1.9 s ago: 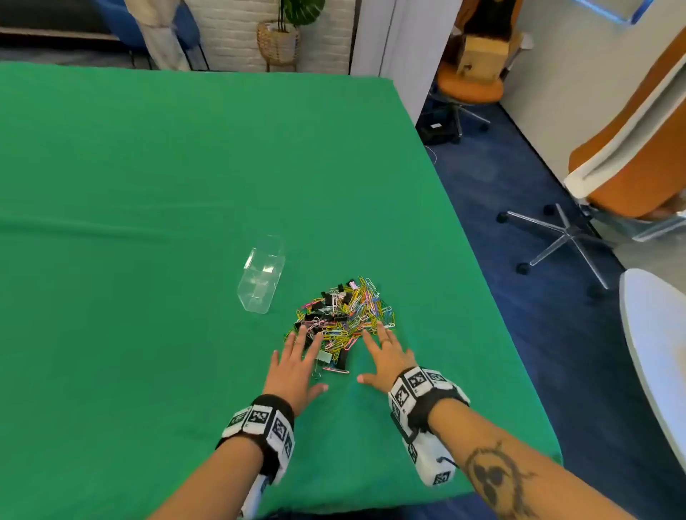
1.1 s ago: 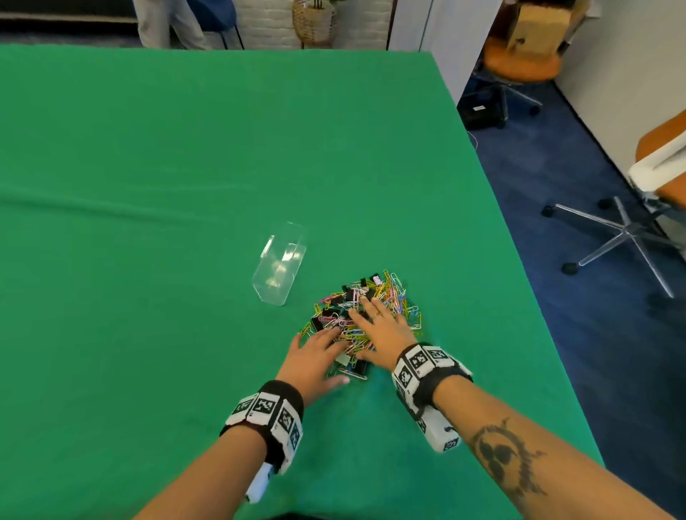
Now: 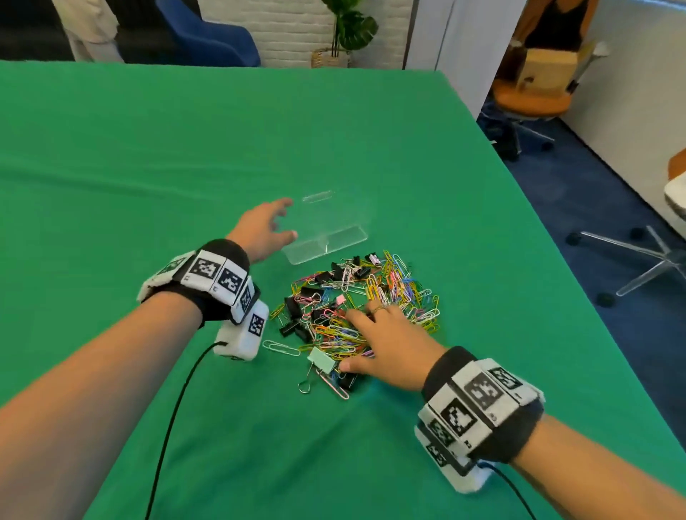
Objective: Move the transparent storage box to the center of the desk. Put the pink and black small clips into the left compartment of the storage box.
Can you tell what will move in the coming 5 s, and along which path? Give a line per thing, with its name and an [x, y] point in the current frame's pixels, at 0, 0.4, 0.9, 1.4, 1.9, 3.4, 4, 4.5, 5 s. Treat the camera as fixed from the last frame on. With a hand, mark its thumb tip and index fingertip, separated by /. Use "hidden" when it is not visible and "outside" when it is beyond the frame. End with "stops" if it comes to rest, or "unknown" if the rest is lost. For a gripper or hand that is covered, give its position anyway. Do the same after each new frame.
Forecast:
transparent storage box: [325, 227] [361, 221] [347, 230] stops
left hand: [298, 232]/[293, 198] [324, 225]/[327, 188] [301, 234]/[286, 188] [322, 249]/[311, 212] [299, 239]/[303, 236] [320, 247]/[318, 207] stops
right hand: [338, 365]/[344, 310] [343, 371]/[346, 318] [346, 363]/[346, 316] [366, 260]/[379, 261] [379, 265]/[376, 270] [347, 267]/[352, 264] [342, 263]/[345, 260] [338, 270]/[341, 264] [342, 270]/[324, 263]

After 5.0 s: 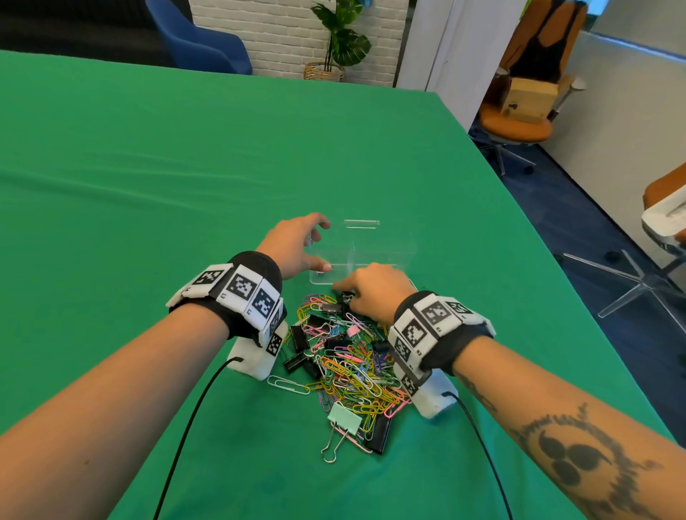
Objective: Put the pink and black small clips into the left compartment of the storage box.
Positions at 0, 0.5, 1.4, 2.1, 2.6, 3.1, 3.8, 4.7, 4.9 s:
small black binder clip: [347, 296] [354, 287] [324, 272] [324, 272] [324, 272] [324, 272] [324, 272] [324, 272] hidden
small black binder clip: hidden hidden hidden [359, 217] [350, 279] stops
small pink binder clip: [353, 331] [353, 331] [353, 331] [353, 331] [353, 331] [353, 331] [353, 331] [341, 318] [329, 265]
left hand: [331, 270]/[327, 228] [332, 270]/[328, 228] [308, 271]/[288, 222] [327, 323]/[330, 306] [322, 314]/[323, 302] [312, 273]/[308, 252] [361, 322]/[358, 316] [348, 321]/[345, 316] [335, 262]/[325, 260]
right hand: [353, 295]/[332, 286] [353, 292]/[352, 282] [348, 291]/[327, 286] [355, 217]/[355, 210] [361, 260]/[358, 259] [353, 339]/[348, 321] [389, 339]/[370, 336] [371, 305]/[368, 298] [378, 301]/[370, 301]

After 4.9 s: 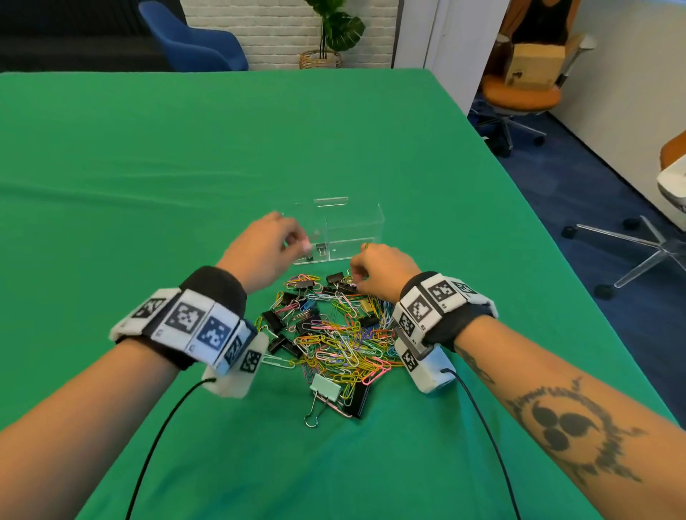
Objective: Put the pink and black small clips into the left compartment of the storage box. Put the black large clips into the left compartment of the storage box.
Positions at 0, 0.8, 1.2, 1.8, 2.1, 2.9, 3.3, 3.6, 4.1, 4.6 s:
transparent storage box: [333, 229] [337, 235] [334, 240] [335, 240] [338, 243] [338, 236] stops
small pink binder clip: [308, 247] [309, 261] stops
small pink binder clip: [355, 285] [352, 286] [355, 285] [360, 292] [325, 218] [299, 255] stops
left hand: [312, 243]/[305, 242] [316, 249]/[305, 212] [304, 252]/[301, 205] [308, 253]/[303, 206] [312, 259]/[305, 206] [275, 315]/[271, 287] [299, 340]/[289, 301] [292, 356]/[287, 306] [290, 363]/[288, 301] [296, 364]/[283, 297]
right hand: [361, 279]/[354, 280] [354, 284]/[347, 281] [354, 285]/[357, 282] [362, 291]/[361, 287] [321, 224]/[324, 219] [377, 308]/[364, 302] [374, 324]/[373, 320] [362, 274]/[359, 272] [327, 286]/[326, 279] [337, 294]/[334, 288]

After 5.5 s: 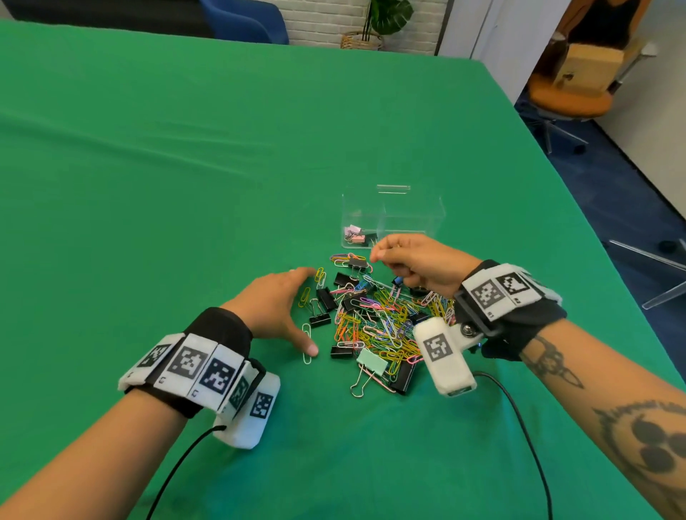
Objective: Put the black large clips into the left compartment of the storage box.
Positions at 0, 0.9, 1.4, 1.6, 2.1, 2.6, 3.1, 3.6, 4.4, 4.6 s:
small black binder clip: hidden hidden hidden hidden hidden hidden hidden [409, 265] [480, 272] [485, 272]
left hand: [316, 355]/[316, 267] [348, 380]/[351, 350] [382, 372]/[393, 316] [372, 376]/[380, 332] [362, 338]/[381, 304] [384, 325]/[373, 314] [396, 316]/[378, 298] [387, 330]/[385, 295] [412, 289]/[405, 283] [397, 276]/[390, 266]
right hand: [372, 257]/[371, 263] [403, 348]/[368, 315] [428, 360]/[400, 338] [411, 302]/[379, 277] [397, 307]/[390, 308] [381, 321]/[395, 318] [406, 268]/[400, 275] [418, 266]/[409, 260] [489, 292]/[505, 275] [494, 294]/[506, 275]

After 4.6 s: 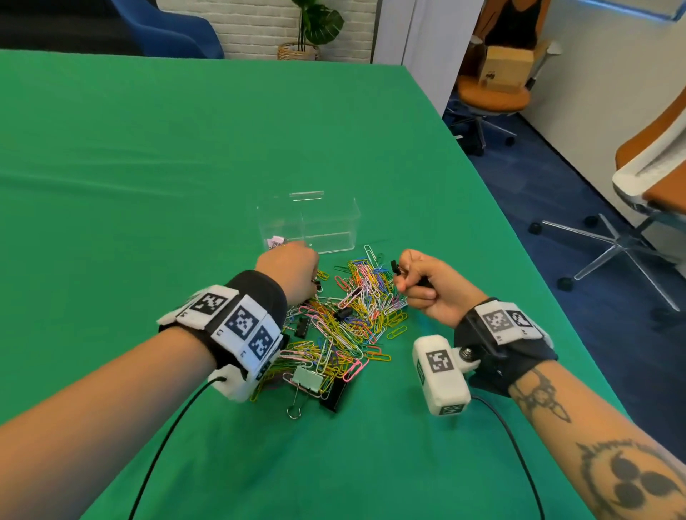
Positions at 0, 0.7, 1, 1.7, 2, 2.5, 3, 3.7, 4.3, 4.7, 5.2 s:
transparent storage box: [309, 223] [309, 223] [309, 223] [309, 223] [309, 223] [309, 223] [309, 223] [303, 241] [303, 251] [307, 246] [312, 235]
small black binder clip: [397, 267] [396, 281] hidden hidden hidden hidden hidden [285, 208] hidden hidden hidden
left hand: [319, 281]/[313, 272] [377, 249]/[382, 247] [339, 286]/[343, 276] [351, 324]/[346, 317] [324, 310]/[340, 297] [327, 325]/[347, 320] [298, 282]/[319, 286] [290, 251]/[278, 221] [288, 259]/[282, 227] [286, 258]/[279, 228] [285, 255]/[253, 215]
right hand: [409, 286]/[413, 268] [377, 257]/[369, 256] [352, 263]/[363, 282] [385, 240]/[394, 278] [361, 291]/[378, 304] [360, 316]/[354, 313] [351, 306]/[349, 297] [278, 214]/[283, 206] [265, 236]/[276, 205] [282, 223]/[275, 206] [356, 262]/[349, 234]

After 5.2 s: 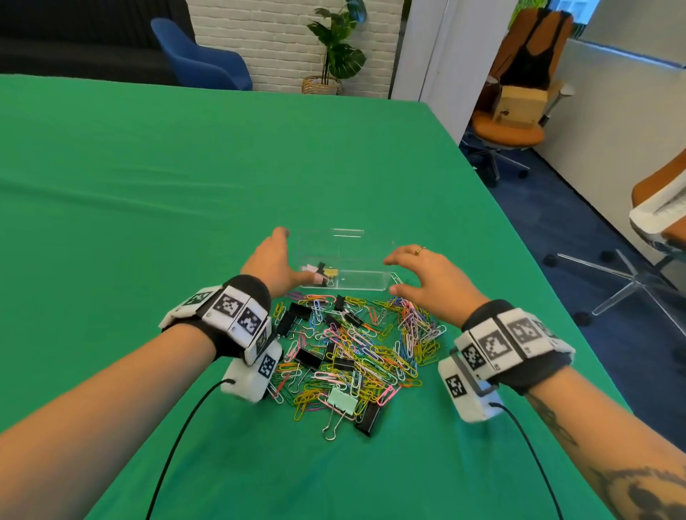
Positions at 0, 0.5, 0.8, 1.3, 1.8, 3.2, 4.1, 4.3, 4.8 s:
transparent storage box: [345, 261] [384, 265] [358, 259] [350, 259] stops
small black binder clip: hidden hidden [345, 307] [345, 307] [345, 307] [320, 238] [323, 269] stops
left hand: [320, 279]/[291, 239] [372, 294]/[338, 239] [330, 266]/[320, 230] [367, 320]/[364, 308] [338, 284]/[334, 275] [317, 245]/[329, 235] [320, 240]/[326, 238] [314, 227]/[314, 219] [319, 360]/[311, 343]
right hand: [389, 289]/[382, 262] [407, 376]/[400, 341] [405, 381]/[394, 339] [425, 408]/[427, 337] [423, 405]/[427, 336] [421, 404]/[428, 331] [421, 407]/[429, 334] stops

